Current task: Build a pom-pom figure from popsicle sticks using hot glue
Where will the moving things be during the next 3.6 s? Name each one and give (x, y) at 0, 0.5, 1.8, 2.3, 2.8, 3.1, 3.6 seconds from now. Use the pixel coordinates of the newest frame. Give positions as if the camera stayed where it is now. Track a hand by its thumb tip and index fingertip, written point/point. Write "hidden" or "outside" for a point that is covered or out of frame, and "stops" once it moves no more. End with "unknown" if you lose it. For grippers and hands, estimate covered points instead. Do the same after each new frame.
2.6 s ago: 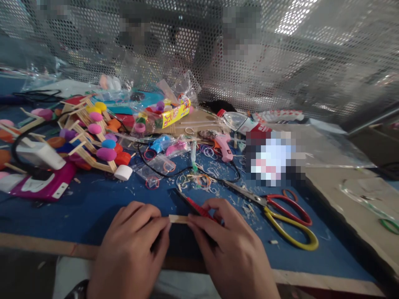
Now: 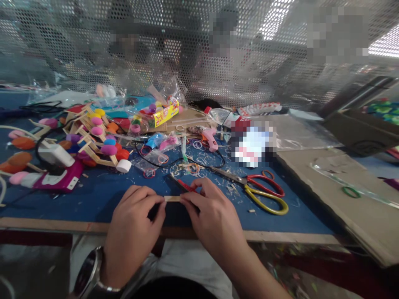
wooden popsicle stick: (173, 199) (173, 195) (176, 192) (186, 188) (193, 196) (191, 194) (189, 194)
red utility knife: (186, 187) (185, 183) (187, 181) (189, 183) (221, 208) (210, 216) (204, 213)
left hand: (160, 199)/(165, 204) (161, 196)/(163, 202) (167, 198)/(169, 188) (176, 193)/(180, 193) (190, 211)/(183, 199) (195, 218)/(185, 197) (197, 223)/(185, 200)
right hand: (185, 196)/(179, 199) (184, 193)/(178, 195) (188, 191)/(182, 190) (190, 191)/(182, 190) (226, 219)/(214, 194) (212, 228)/(200, 199) (210, 227)/(196, 210)

